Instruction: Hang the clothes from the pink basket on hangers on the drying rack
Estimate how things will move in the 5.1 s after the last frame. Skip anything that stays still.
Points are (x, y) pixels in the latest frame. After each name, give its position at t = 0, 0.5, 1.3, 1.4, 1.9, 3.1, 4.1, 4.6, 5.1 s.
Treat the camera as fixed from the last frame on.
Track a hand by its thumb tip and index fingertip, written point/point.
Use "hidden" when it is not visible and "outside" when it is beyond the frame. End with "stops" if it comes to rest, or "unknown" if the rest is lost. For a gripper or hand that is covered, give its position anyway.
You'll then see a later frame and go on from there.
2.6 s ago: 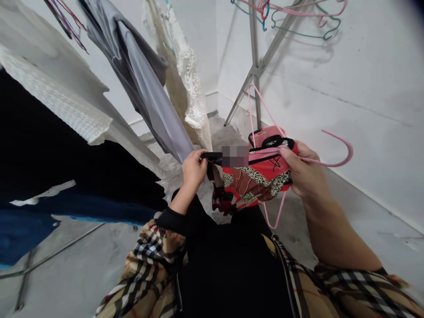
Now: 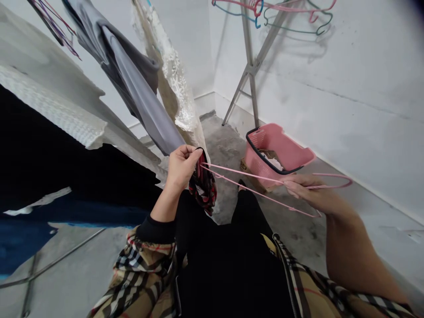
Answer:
red patterned top: (203, 184) (204, 175) (208, 189) (207, 190) (211, 182) (222, 180) (227, 63) (192, 44) (198, 49)
light pink hanger: (275, 185) (251, 185) (252, 165) (246, 164) (214, 156) (208, 162) outside outside outside
left hand: (203, 150)/(198, 154) (231, 170)/(230, 171) (219, 162)/(223, 156) (211, 162)/(216, 155) (182, 163)/(183, 159) (178, 170)/(179, 166) (187, 194)/(185, 190) stops
right hand: (284, 183)/(279, 188) (249, 174)/(243, 181) (223, 203)/(220, 191) (230, 199)/(229, 193) (261, 177)/(262, 179) (281, 167)/(275, 157) outside outside outside

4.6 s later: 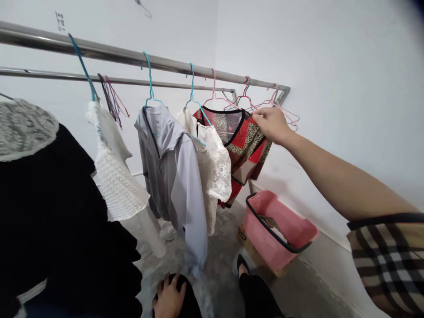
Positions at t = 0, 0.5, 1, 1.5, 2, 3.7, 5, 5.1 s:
coral red hanger: (245, 97) (245, 97) (241, 102) (239, 100) (289, 158) hidden hidden hidden
left hand: (183, 284)/(179, 274) (184, 280)/(182, 272) (185, 279)/(183, 271) (185, 279)/(183, 271) (183, 279)/(181, 272) (71, 280)/outside (221, 215)/(204, 198) (232, 231)/(225, 211)
right hand: (252, 114)/(250, 117) (257, 123)/(260, 122) (256, 112)/(252, 120) (259, 115)/(256, 128) (314, 186)/(305, 193) unknown

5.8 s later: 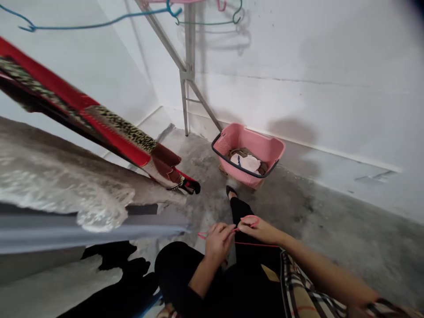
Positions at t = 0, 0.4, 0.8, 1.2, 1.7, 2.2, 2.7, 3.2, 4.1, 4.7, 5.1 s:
coral red hanger: (238, 233) (241, 183) (238, 209) (236, 208) (235, 208) (247, 220) (256, 246) (254, 279) (228, 235) (267, 256) (272, 226)
white top with blue trim: (246, 163) (246, 163) (246, 163) (242, 163) (243, 153) (231, 161) (237, 235) (242, 266) (239, 310) (242, 255) (238, 245)
left hand: (232, 233)/(234, 225) (231, 212)/(221, 197) (234, 211)/(236, 212) (230, 211)/(233, 213) (231, 211)/(232, 213) (227, 206)/(218, 192) (233, 235)/(232, 225) unknown
right hand: (239, 225)/(245, 235) (245, 182)/(244, 193) (242, 165)/(239, 165) (239, 167)/(241, 165) (246, 140)/(244, 141) (237, 142)/(231, 143) (256, 239)/(244, 226) (260, 275)/(260, 274) (229, 265)/(227, 250) (256, 257)/(247, 248) (263, 226)/(257, 220)

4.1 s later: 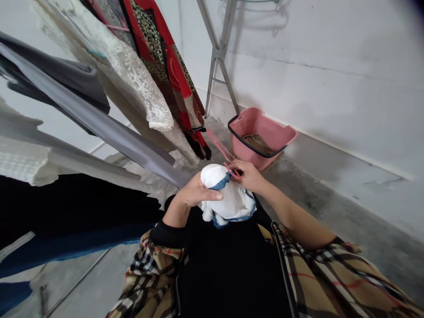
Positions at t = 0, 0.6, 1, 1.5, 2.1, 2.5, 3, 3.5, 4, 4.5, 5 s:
coral red hanger: (229, 163) (252, 160) (261, 156) (262, 155) (246, 172) (236, 182) (236, 160) (233, 160) (209, 173) (210, 178) (202, 175)
white top with blue trim: (227, 196) (236, 175) (234, 175) (232, 178) (201, 185) (212, 193) (214, 190) (218, 187) (218, 187) (222, 186) (216, 184)
left hand: (223, 198)/(228, 173) (204, 171)/(206, 159) (193, 172)/(194, 163) (209, 173)/(208, 173) (205, 168)/(206, 170) (212, 182)/(216, 176) (208, 172)/(211, 165) (197, 178)/(199, 170) (179, 188)/(181, 181) stops
right hand: (225, 178)/(225, 175) (244, 155)/(240, 160) (254, 153)/(252, 155) (257, 157)/(254, 157) unknown

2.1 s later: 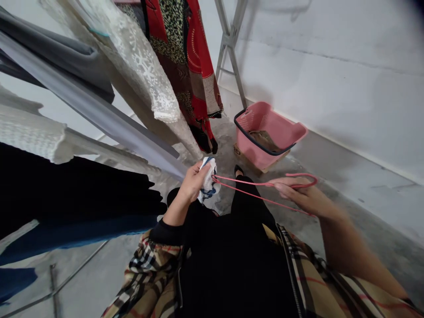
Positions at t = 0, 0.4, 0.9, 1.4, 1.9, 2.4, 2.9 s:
coral red hanger: (256, 170) (245, 180) (247, 157) (243, 156) (216, 169) (217, 174) (209, 171)
white top with blue trim: (208, 181) (219, 190) (220, 187) (224, 183) (224, 183) (228, 183) (223, 180)
left hand: (214, 163)/(214, 166) (221, 178)/(224, 172) (217, 168)/(220, 160) (205, 173)/(207, 166) (186, 183)/(188, 177) (183, 184)/(185, 179) (185, 182)/(187, 177)

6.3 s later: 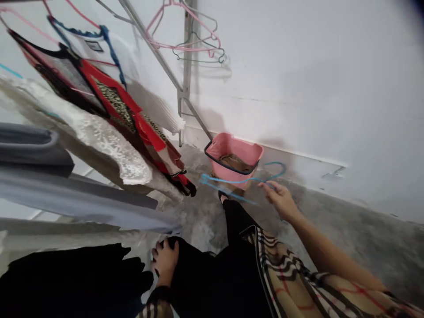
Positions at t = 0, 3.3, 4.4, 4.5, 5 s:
blue hanger: (245, 184) (209, 194) (196, 181) (197, 178) (190, 162)
khaki garment: (234, 163) hidden (193, 174) stops
left hand: (176, 241)/(167, 238) (193, 178)/(188, 177) (178, 164)/(169, 157) (177, 164)/(168, 157) (181, 175)/(178, 177)

